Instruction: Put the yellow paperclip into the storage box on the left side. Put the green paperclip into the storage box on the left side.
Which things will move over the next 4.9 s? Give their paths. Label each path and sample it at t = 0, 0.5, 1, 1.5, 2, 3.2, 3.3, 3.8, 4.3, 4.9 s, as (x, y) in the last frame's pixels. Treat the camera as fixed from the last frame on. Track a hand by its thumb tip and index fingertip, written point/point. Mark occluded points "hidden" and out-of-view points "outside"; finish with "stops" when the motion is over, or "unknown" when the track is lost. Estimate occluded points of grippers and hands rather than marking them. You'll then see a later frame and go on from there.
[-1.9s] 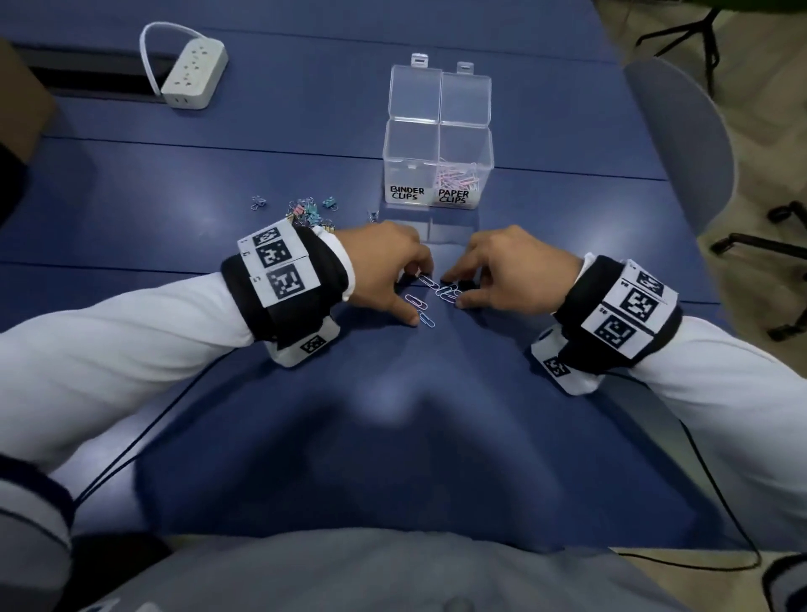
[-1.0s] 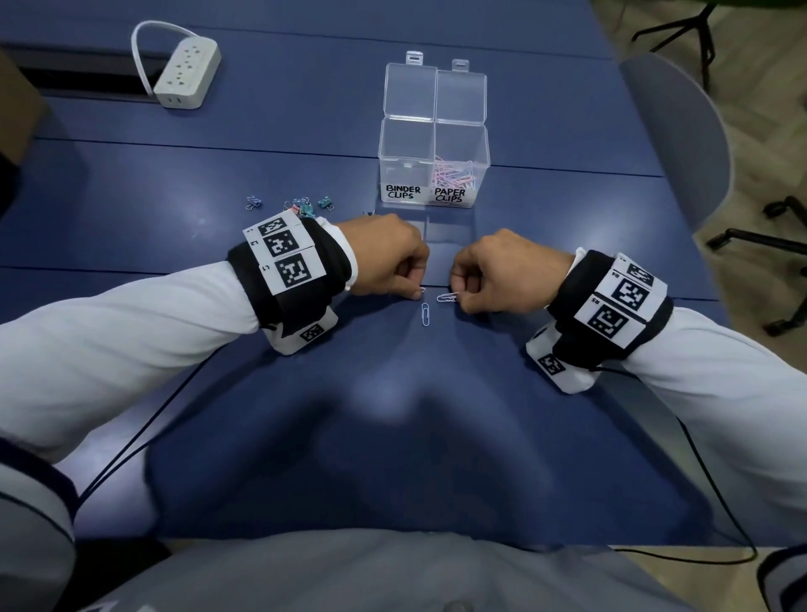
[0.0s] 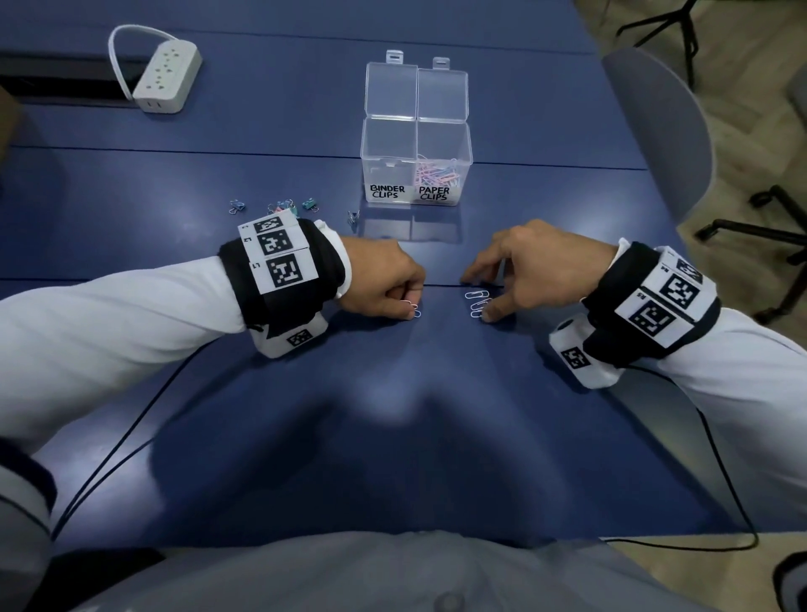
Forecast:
white paper clip: (415, 310) (453, 186) hidden hidden hidden hidden hidden hidden hidden hidden
small bunch of pale paper clips: (477, 303) (476, 307) (483, 303) (462, 127) hidden hidden hidden hidden hidden hidden
left hand: (412, 312)/(404, 305) (448, 189)/(437, 185) (458, 144)/(447, 135) (329, 168)/(328, 164) (276, 212)/(280, 191) (402, 120)/(388, 115) (434, 119)/(422, 115) (274, 157)/(276, 153) (268, 237)/(280, 214) (310, 246)/(329, 221)
right hand: (478, 317)/(462, 282) (484, 303)/(479, 301) (488, 314)/(490, 308) (475, 141)/(475, 144) (428, 141)/(428, 144) (374, 255)/(356, 243) (383, 256)/(367, 252) (385, 240)/(361, 236) (356, 238)/(349, 237) (350, 248)/(334, 230)

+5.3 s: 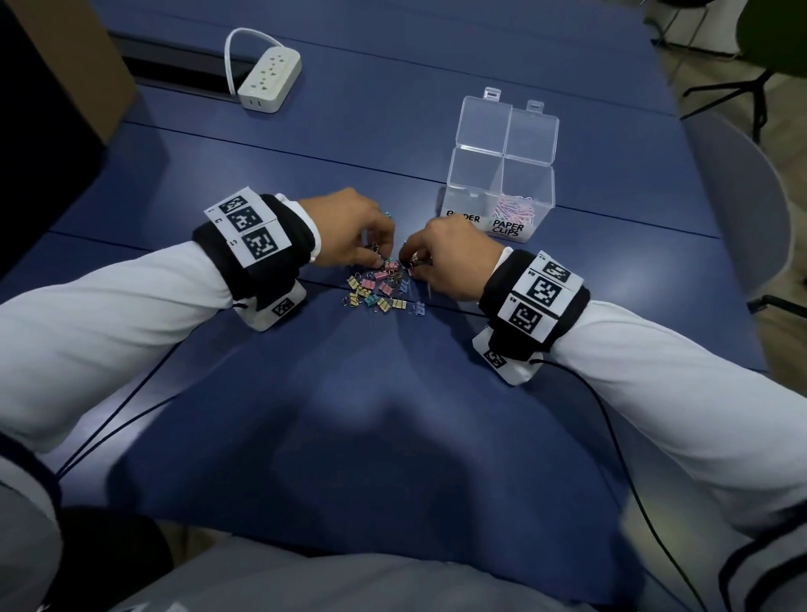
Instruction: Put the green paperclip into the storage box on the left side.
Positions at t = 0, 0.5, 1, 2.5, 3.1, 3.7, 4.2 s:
yellow and teal binder clips: hidden hidden hidden hidden (371, 273) (387, 206) (492, 177)
left hand: (382, 262)/(385, 253) (379, 246)/(385, 240) (478, 142)/(481, 133) (366, 280)/(379, 256) (374, 272)/(376, 263) (390, 202)/(395, 194) (495, 165)/(501, 159)
right hand: (412, 267)/(400, 256) (451, 212)/(447, 205) (502, 171)/(490, 152) (412, 281)/(391, 265) (408, 281)/(387, 260) (431, 255)/(424, 255) (452, 281)/(440, 276)

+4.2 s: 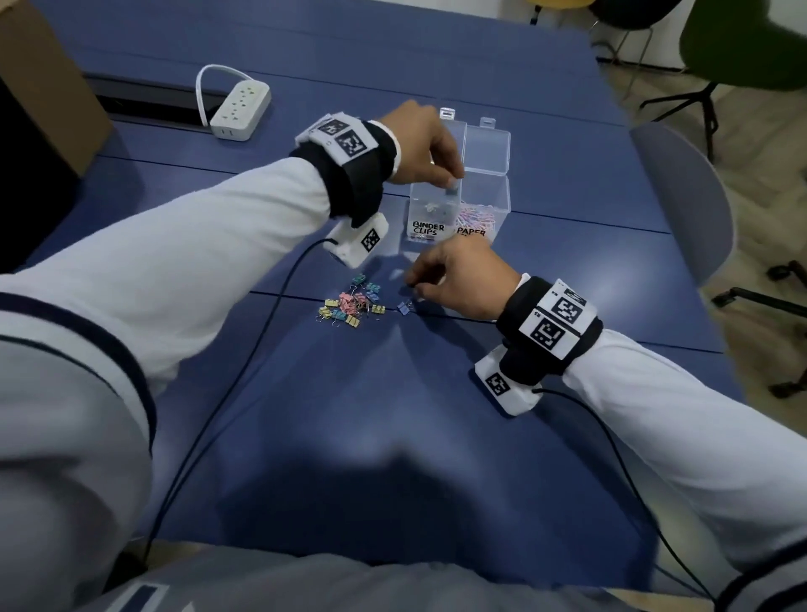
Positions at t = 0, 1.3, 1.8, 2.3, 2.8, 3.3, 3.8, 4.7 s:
pink binder clip: hidden (373, 267) (451, 168) hidden hidden hidden hidden hidden
pair of yellow binder clips: hidden (418, 318) (418, 318) (418, 318) (404, 314) (412, 291) hidden hidden
left hand: (452, 177)/(458, 171) (374, 283)/(374, 267) (450, 178)/(450, 159) (335, 317)/(340, 288) (368, 341)/(374, 300) (378, 314)/(375, 303) (375, 307)/(380, 303) (404, 180)/(412, 175)
right hand: (421, 286)/(410, 282) (443, 180)/(430, 162) (492, 205)/(469, 195) (433, 335)/(405, 291) (396, 334)/(393, 298) (417, 290)/(412, 285) (438, 188)/(437, 171) (436, 302)/(425, 289)

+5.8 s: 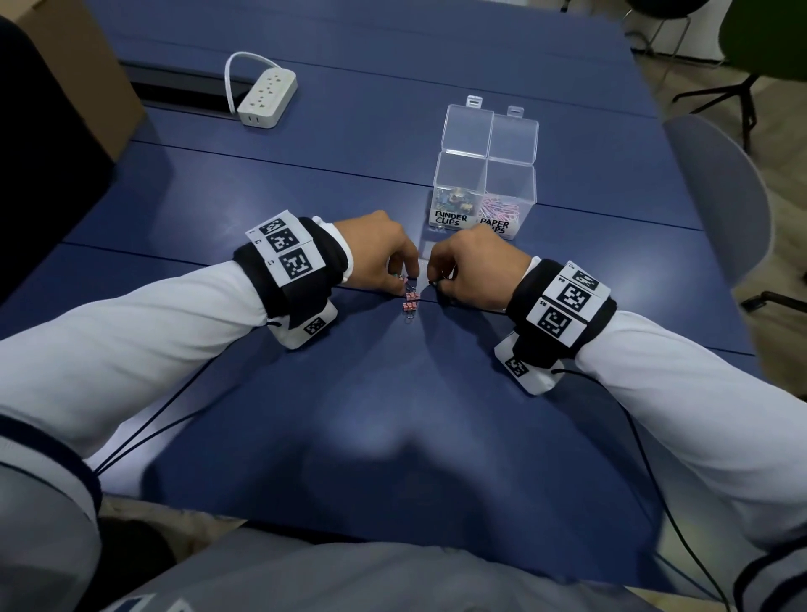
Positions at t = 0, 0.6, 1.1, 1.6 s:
blue binder clip: (410, 284) (403, 284) (413, 260) hidden
left hand: (406, 287)/(414, 275) (397, 280)/(394, 276) (403, 262)/(400, 255) (476, 179)/(473, 162)
right hand: (445, 279)/(434, 281) (477, 165)/(470, 160) (481, 207)/(465, 204) (422, 316)/(409, 289)

